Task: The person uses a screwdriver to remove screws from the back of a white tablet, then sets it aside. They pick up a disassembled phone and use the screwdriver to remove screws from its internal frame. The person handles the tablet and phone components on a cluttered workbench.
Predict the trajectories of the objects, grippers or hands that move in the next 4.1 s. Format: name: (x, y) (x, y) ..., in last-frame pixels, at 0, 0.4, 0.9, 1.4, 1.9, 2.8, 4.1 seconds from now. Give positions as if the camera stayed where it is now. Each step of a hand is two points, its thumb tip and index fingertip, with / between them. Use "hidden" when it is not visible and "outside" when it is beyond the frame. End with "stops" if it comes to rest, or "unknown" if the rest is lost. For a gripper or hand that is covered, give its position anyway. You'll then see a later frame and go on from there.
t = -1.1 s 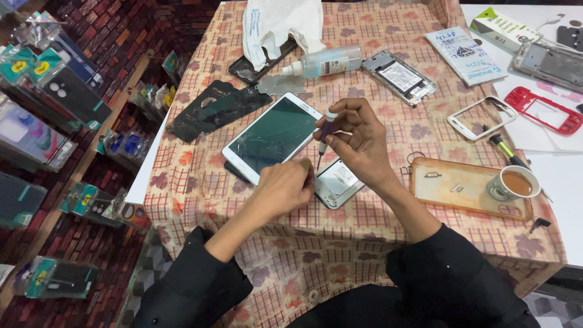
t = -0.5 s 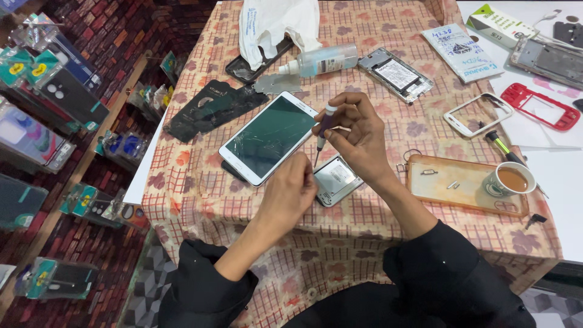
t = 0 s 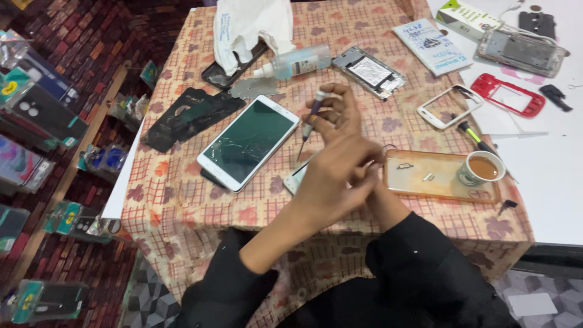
white tablet with cracked screen: (248, 143) (248, 143) (248, 143) (248, 143) (248, 143) (253, 142) (240, 121)
purple precision screwdriver: (308, 125) (317, 116) (314, 123) (315, 116) (319, 107) (314, 109) hidden
left hand: (371, 171)/(374, 160) (401, 175)/(414, 156) (398, 178)/(408, 164) (305, 149)/(287, 126) (272, 159)/(257, 149) (255, 178)/(230, 142) (211, 139)/(215, 131)
right hand: (311, 119)/(323, 89) (317, 126)/(321, 95) (313, 130)/(313, 104) (313, 123)/(316, 97) (319, 116)/(323, 86) (315, 118)/(321, 88) (315, 126)/(292, 96)

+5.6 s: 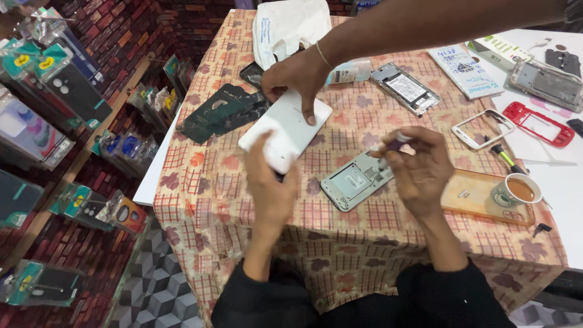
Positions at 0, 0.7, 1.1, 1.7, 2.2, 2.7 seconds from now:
white tablet with cracked screen: (285, 128) (286, 133) (313, 67) hidden hidden hidden
purple precision screwdriver: (390, 147) (376, 160) (354, 168) (332, 163) (347, 160) (492, 186)
left hand: (299, 164)/(268, 133) (348, 216)/(322, 162) (346, 213)/(323, 161) (345, 212)/(320, 158) (346, 211)/(321, 155) (343, 209)/(327, 164)
right hand: (388, 153)/(401, 132) (372, 167)/(390, 142) (354, 169)/(371, 145) (335, 170)/(342, 145) (347, 164)/(368, 134) (488, 192)/(532, 176)

